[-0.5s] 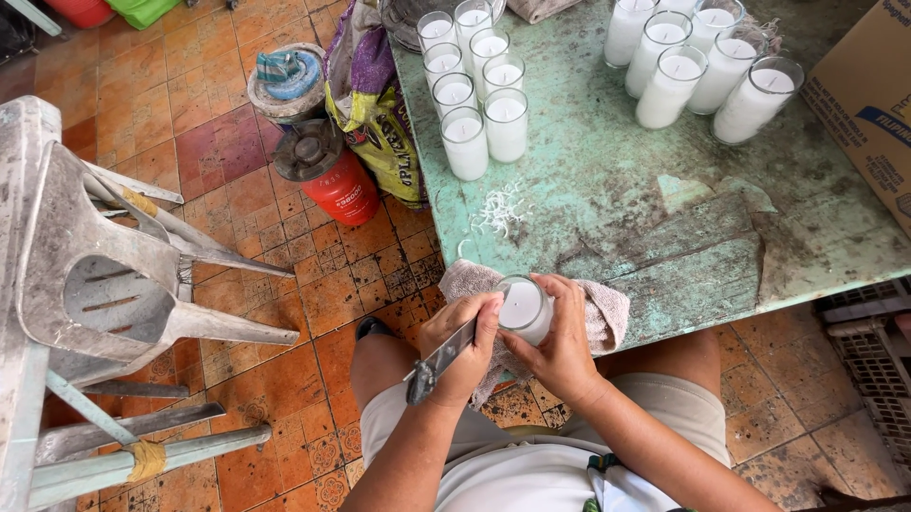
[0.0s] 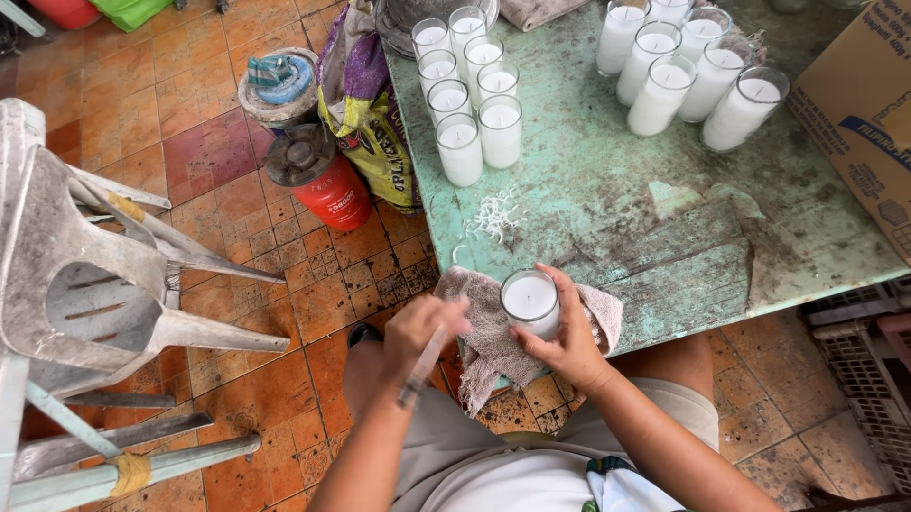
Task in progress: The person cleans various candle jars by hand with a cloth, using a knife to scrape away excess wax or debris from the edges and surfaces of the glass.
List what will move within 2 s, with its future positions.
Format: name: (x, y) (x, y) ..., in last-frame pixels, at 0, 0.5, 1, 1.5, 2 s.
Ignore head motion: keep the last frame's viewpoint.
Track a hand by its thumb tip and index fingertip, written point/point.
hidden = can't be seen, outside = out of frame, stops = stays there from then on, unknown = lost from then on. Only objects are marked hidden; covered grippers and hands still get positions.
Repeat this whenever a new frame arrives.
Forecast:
knife with dark handle stub: (427, 358) (418, 219) (617, 213) (590, 212) (590, 212)
white candle in glass jar: (531, 304) (540, 302) (600, 329) (562, 330) (551, 331)
left hand: (460, 325)/(464, 302) (422, 249)/(427, 243) (593, 218)/(602, 198) (471, 295)/(501, 287) (500, 334)/(527, 325)
right hand: (510, 334)/(539, 268) (515, 338)/(543, 277) (565, 357)/(606, 296) (546, 357)/(581, 299) (532, 355)/(567, 301)

